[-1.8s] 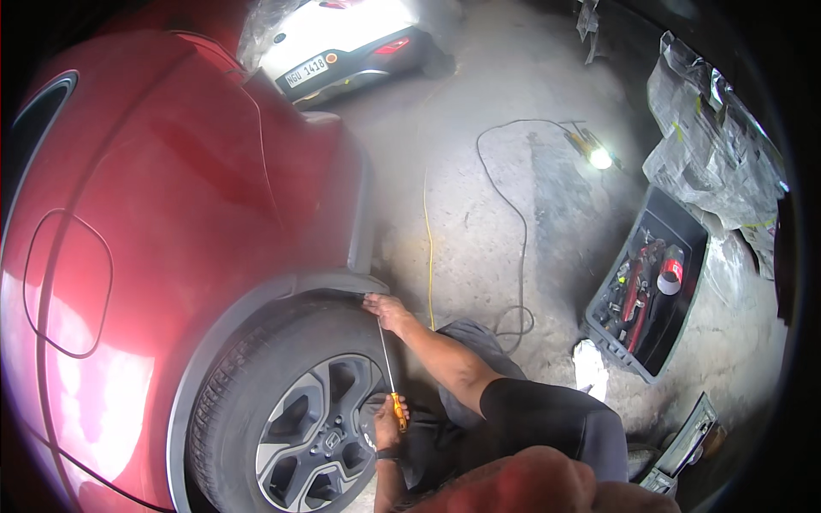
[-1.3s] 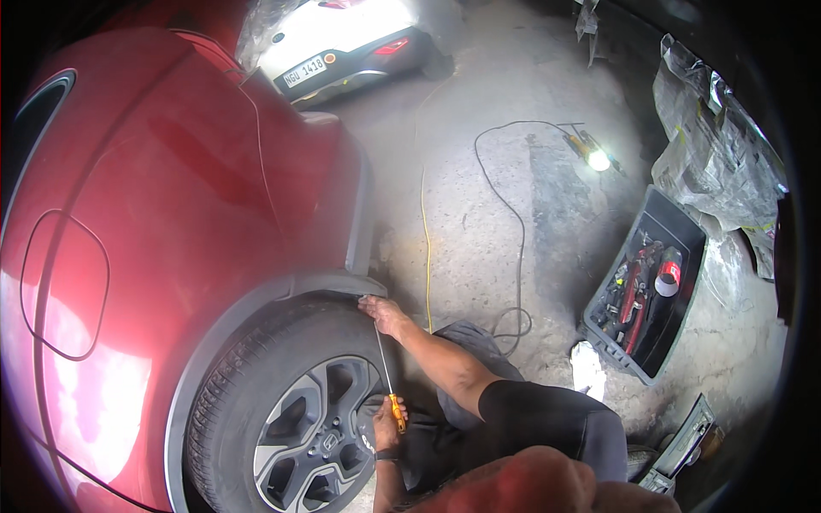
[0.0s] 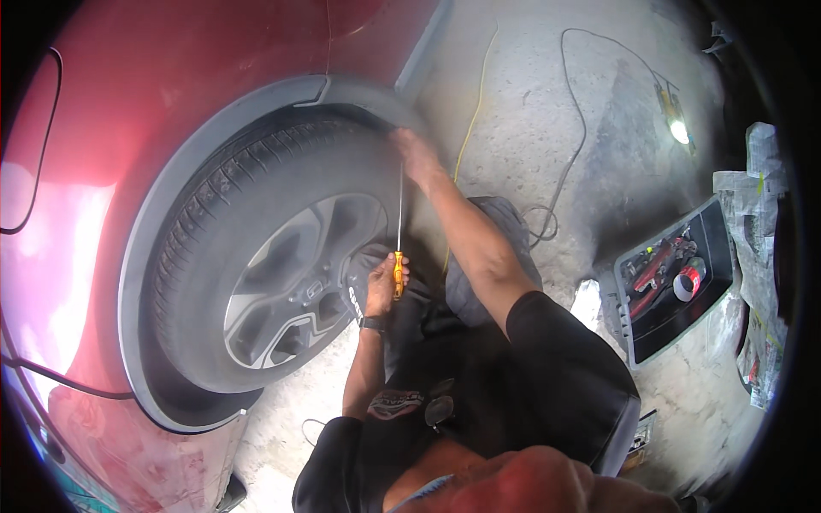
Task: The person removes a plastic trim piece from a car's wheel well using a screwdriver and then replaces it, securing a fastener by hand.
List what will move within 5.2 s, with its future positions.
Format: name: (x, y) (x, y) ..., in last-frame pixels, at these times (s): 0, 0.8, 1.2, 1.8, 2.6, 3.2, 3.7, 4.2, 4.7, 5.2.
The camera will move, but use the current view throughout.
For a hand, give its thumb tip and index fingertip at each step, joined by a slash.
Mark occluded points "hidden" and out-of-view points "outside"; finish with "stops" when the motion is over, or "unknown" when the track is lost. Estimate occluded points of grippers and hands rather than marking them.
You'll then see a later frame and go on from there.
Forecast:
gray plastic trim piece: (372, 99) (372, 99) (372, 99) (385, 100) (423, 147) (464, 162) (581, 101) (543, 162) (583, 93) (550, 173)
right hand: (401, 131)/(396, 131) (479, 160)/(475, 160) (615, 217)/(631, 218) (397, 122)/(417, 106) (444, 166)/(452, 144) (489, 179)/(504, 171) (593, 110)/(594, 116) (534, 170)/(539, 170) (594, 99)/(592, 103) (531, 184)/(533, 183)

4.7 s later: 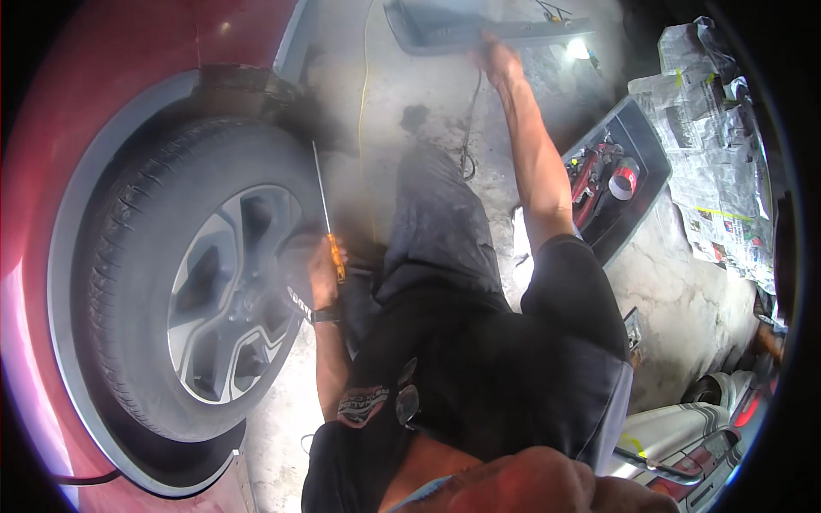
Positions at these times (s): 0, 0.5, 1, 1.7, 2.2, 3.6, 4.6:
gray plastic trim piece: (468, 28) (453, 118) (440, 40) (447, 112) (504, 22) (515, 80) (515, 80)
right hand: (481, 32)/(480, 37) (436, 134)/(439, 133) (459, 47)/(455, 51) (448, 124)/(447, 128) (520, 31)/(513, 42) unknown

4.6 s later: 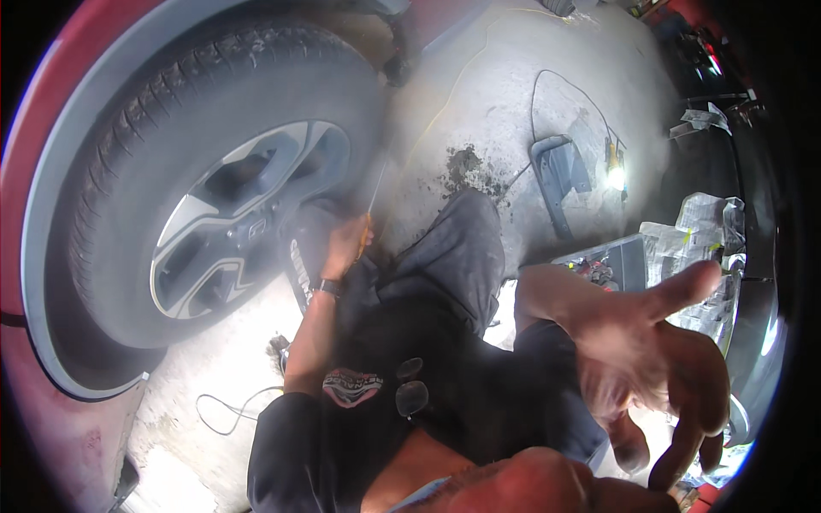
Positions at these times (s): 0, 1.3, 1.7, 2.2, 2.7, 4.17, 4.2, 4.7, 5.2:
orange-handled screwdriver: (368, 215) (367, 228) (370, 233) (389, 249) (398, 250) (328, 178) (322, 177) (292, 155) (286, 157)
left hand: (363, 217)/(371, 226) (372, 236)/(370, 234) (380, 239)/(375, 234) (390, 125)/(380, 110) (383, 46)/(375, 24) (329, 27)/(335, 21) (324, 24)/(330, 19) (298, 2)/(301, 0) (296, 6)/(293, 2)
right hand: (629, 476)/(681, 477) (371, 223)/(363, 223) (371, 222)/(363, 230) (388, 231)/(384, 235) (393, 233)/(392, 237) (323, 190)/(314, 173) (317, 188)/(308, 172) (278, 176)/(281, 182) (269, 175)/(274, 192)

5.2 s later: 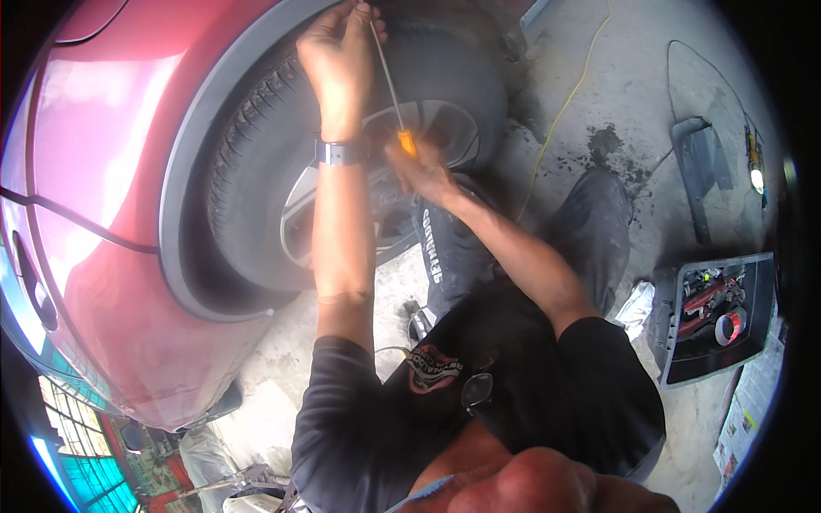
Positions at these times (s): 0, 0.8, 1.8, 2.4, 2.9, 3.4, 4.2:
orange-handled screwdriver: (404, 132) (407, 126) (393, 136) (393, 134) (378, 149) (393, 132) (399, 127)
right hand: (388, 148)/(396, 163) (393, 137)/(405, 164) (377, 146)/(397, 175) (369, 142)/(386, 164) (365, 162)/(366, 159) (403, 160)/(397, 156) (393, 156)/(406, 144)

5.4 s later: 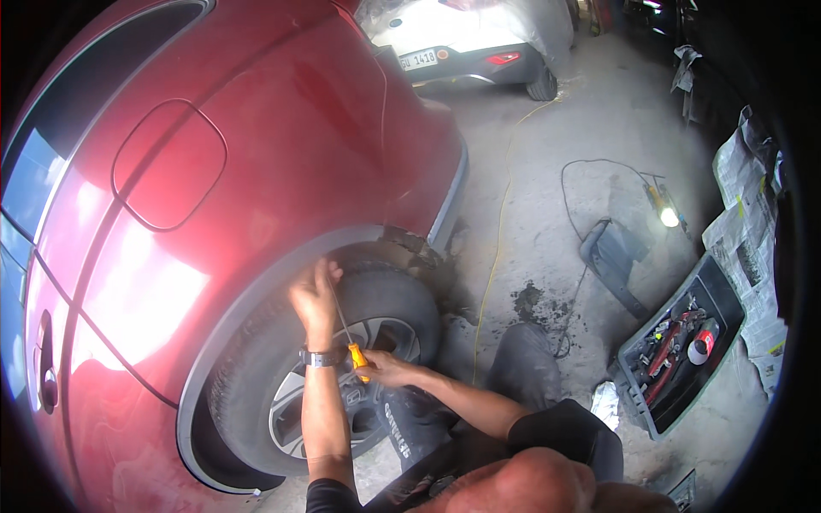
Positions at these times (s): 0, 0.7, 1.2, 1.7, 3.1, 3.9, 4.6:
orange-handled screwdriver: (353, 346) (352, 342) (352, 343) (352, 341) (363, 338) (357, 342) (387, 350)
right hand: (354, 373)/(362, 364) (356, 367)/(368, 357) (354, 366)/(367, 358) (352, 369)/(364, 357) (365, 366)/(367, 354) (361, 369)/(363, 354) (381, 378)/(390, 356)

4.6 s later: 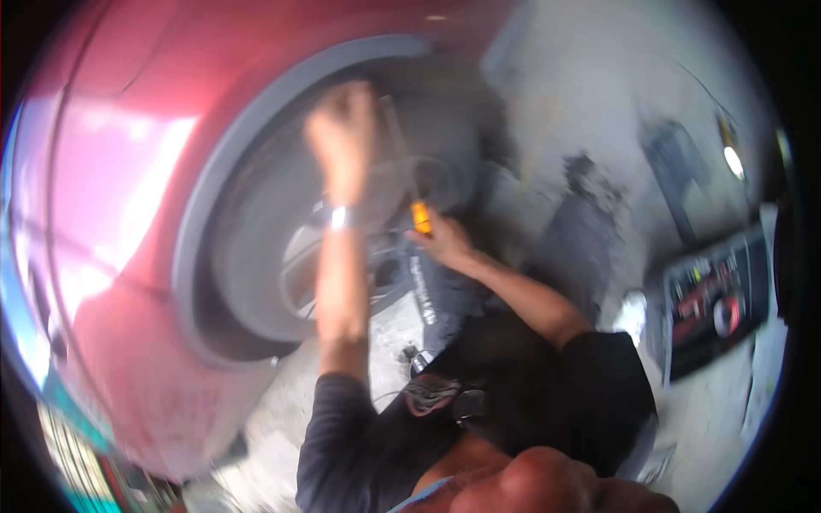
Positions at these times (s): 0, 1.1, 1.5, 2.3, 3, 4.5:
orange-handled screwdriver: (418, 204) (385, 281) (355, 284) (335, 320) (326, 344) (322, 335)
left hand: (357, 91)/(358, 92) (298, 250)/(294, 242) (228, 259)/(221, 236) (255, 334)/(251, 323) (294, 356)/(294, 349) (284, 350)/(280, 347)
right hand: (409, 237)/(421, 210) (401, 299)/(393, 277) (371, 309)/(357, 284) (363, 327)/(347, 314) (341, 343)/(340, 332) (331, 328)/(342, 330)

